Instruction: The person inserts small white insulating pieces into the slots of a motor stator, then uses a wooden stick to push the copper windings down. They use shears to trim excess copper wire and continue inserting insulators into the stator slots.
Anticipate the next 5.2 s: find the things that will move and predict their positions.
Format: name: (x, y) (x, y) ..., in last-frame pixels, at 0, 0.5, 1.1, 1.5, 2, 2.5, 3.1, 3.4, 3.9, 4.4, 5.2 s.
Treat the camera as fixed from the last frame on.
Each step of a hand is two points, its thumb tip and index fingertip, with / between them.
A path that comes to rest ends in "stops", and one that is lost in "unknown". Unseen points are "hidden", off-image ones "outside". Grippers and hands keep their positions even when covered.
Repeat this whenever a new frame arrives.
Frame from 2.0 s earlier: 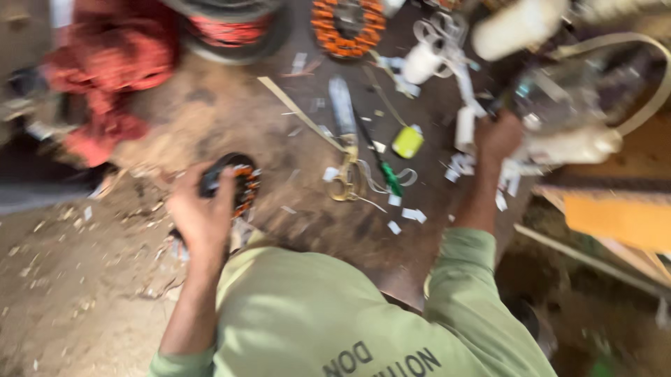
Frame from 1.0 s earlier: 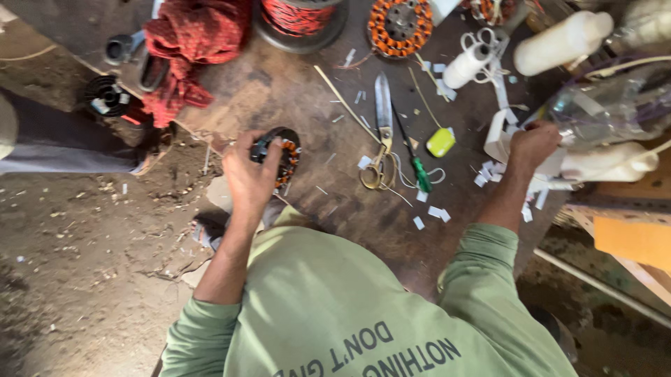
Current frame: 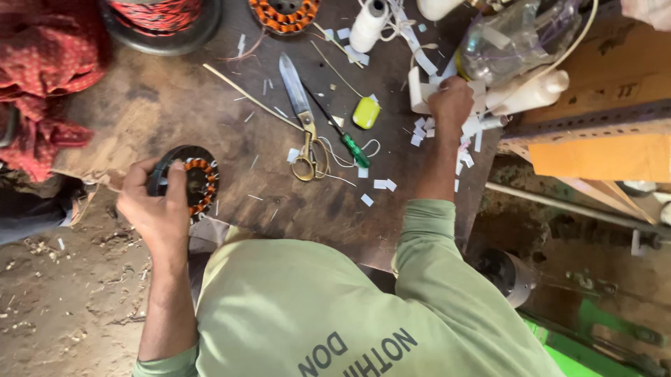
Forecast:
black motor stator with copper windings and shaft: (187, 182) (184, 180) (163, 180) (177, 179) (183, 177) (183, 165) outside outside (19, 300) (42, 299) (168, 197)
small white insulating piece: hidden (307, 98) (170, 164) hidden hidden hidden hidden hidden hidden hidden hidden
small white insulating piece: hidden hidden hidden hidden hidden (251, 182) hidden hidden hidden hidden (225, 194)
left hand: (176, 164)/(168, 163) (173, 165)/(164, 163) (178, 176)/(150, 166) (167, 168)/(156, 166) (171, 165)/(165, 166) (185, 160)/(138, 137) outside outside (11, 299)/outside (37, 293)/outside (170, 192)/(116, 175)
right hand: (444, 94)/(444, 87) (324, 118)/(319, 106) (176, 166)/(175, 165) (256, 142)/(252, 137) (239, 235)/(235, 209) (261, 187)/(252, 181) (213, 208)/(205, 213) (171, 251)/(171, 254) (186, 260)/(180, 272) (167, 281)/(171, 286) (232, 193)/(227, 184)

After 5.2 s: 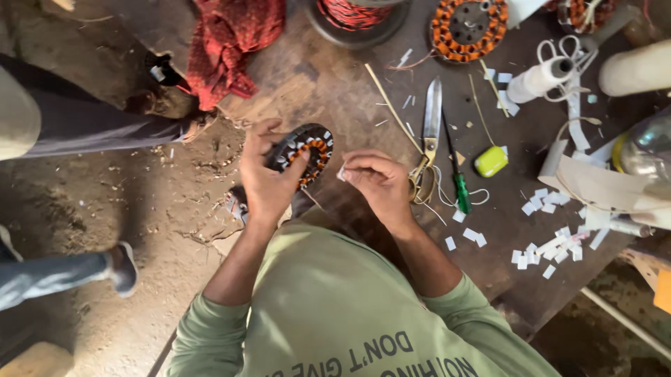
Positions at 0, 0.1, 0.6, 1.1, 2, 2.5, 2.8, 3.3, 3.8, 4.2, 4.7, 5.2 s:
black motor stator with copper windings and shaft: (303, 155) (315, 154) (318, 156) (325, 149) (316, 149) (329, 150) (333, 151) (336, 155) (323, 151) (323, 149) (324, 144) (322, 143)
small white insulating piece: (342, 174) (347, 158) (327, 147) hidden hidden hidden hidden hidden hidden hidden hidden hidden
small white insulating piece: hidden hidden hidden hidden hidden hidden (452, 212) (400, 158) (337, 146) (330, 142) hidden hidden
left hand: (306, 152)/(278, 120) (318, 152)/(294, 123) (320, 164)/(313, 143) (334, 155)/(322, 140) (311, 139)/(306, 130) (323, 137)/(315, 129) (335, 137)/(326, 132) (341, 151)/(328, 124) (328, 157)/(317, 136) (329, 152)/(316, 134) stops
right hand: (348, 176)/(348, 167) (350, 168)/(351, 154) (332, 153)/(335, 148) (316, 152)/(324, 148) (470, 218)/(474, 209) (467, 221)/(475, 208) (461, 210)/(462, 202) (400, 164)/(406, 144) (338, 161)/(339, 147) (335, 147)/(335, 141) (328, 140)/(328, 134) (331, 138)/(342, 121)

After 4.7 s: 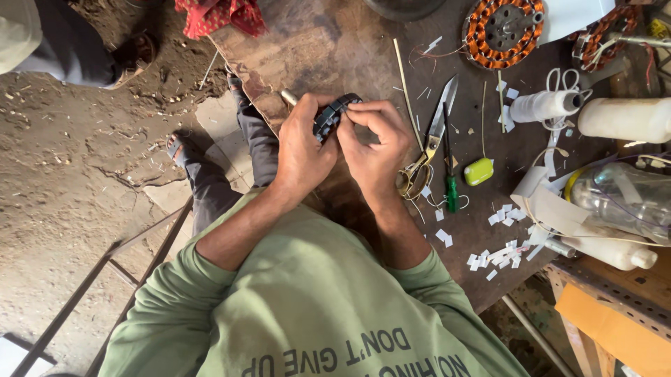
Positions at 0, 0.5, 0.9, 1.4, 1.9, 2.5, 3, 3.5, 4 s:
black motor stator with copper windings and shaft: (335, 117) (333, 116) (332, 120) (332, 118) (331, 124) (330, 122) (328, 134) (364, 166) (342, 141)
left hand: (337, 123)/(331, 101) (334, 125)/(327, 101) (343, 126)/(324, 96) (336, 110)/(330, 101) (335, 109)/(326, 103) (335, 130)/(316, 72) (295, 106)/(298, 66) (319, 160)/(317, 108) (351, 140)/(351, 120)
right hand: (341, 115)/(344, 108) (345, 112)/(363, 96) (363, 105)/(390, 80) (383, 115)/(396, 100) (366, 123)/(376, 108) (408, 128)/(385, 104) (306, 164)/(358, 80) (372, 218)/(383, 103) (349, 161)/(363, 131)

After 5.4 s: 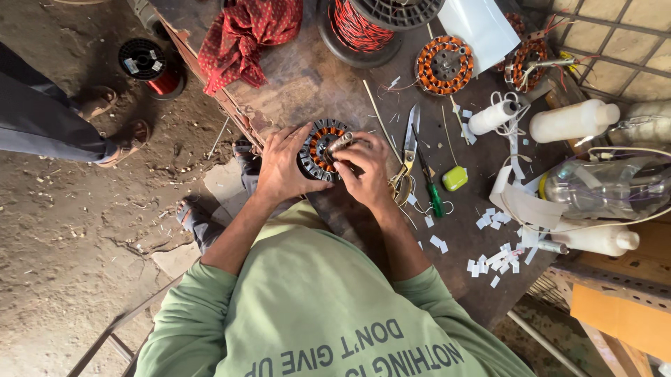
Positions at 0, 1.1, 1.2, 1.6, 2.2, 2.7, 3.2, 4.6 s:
right hand: (336, 166)/(336, 157) (364, 135)/(361, 125) (359, 140)/(355, 122) (343, 128)/(343, 123) (379, 138)/(379, 132) (323, 160)/(350, 123) (341, 145)/(353, 121) (333, 148)/(335, 139)

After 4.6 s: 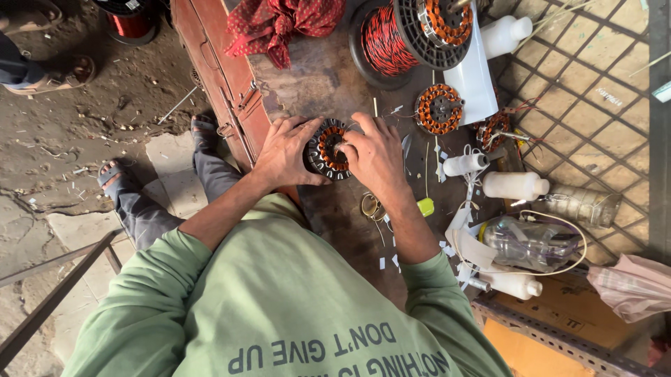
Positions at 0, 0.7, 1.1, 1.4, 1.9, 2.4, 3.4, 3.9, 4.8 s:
short length of copper wire: hidden (362, 133) (373, 175) hidden hidden hidden hidden hidden hidden
right hand: (342, 148)/(346, 140) (374, 115)/(368, 112) (430, 173)/(427, 172) (456, 183)/(478, 166) (381, 168)/(425, 157) (342, 180)/(355, 170) (328, 170)/(326, 168) (327, 125)/(317, 119) (315, 178)/(310, 162)

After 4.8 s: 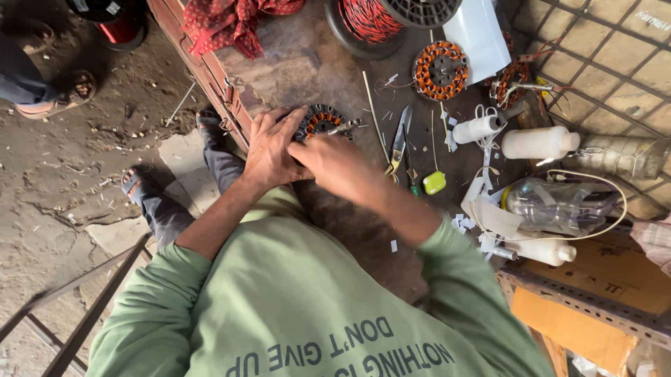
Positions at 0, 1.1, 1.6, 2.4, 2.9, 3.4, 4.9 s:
black motor stator with copper windings and shaft: (321, 130) (327, 145) (325, 133) (326, 130) (325, 135) (330, 138) outside
left hand: (316, 176)/(305, 108) (316, 179)/(309, 111) (312, 174)/(309, 105) (317, 170)/(309, 101) (318, 175)/(301, 98) (302, 200)/(293, 139) (277, 329)/(250, 328)
right hand: (308, 169)/(299, 153) (333, 123)/(326, 119) (319, 161)/(314, 151) (321, 155)/(316, 143) (341, 131)/(339, 120) (329, 136)/(338, 130) outside

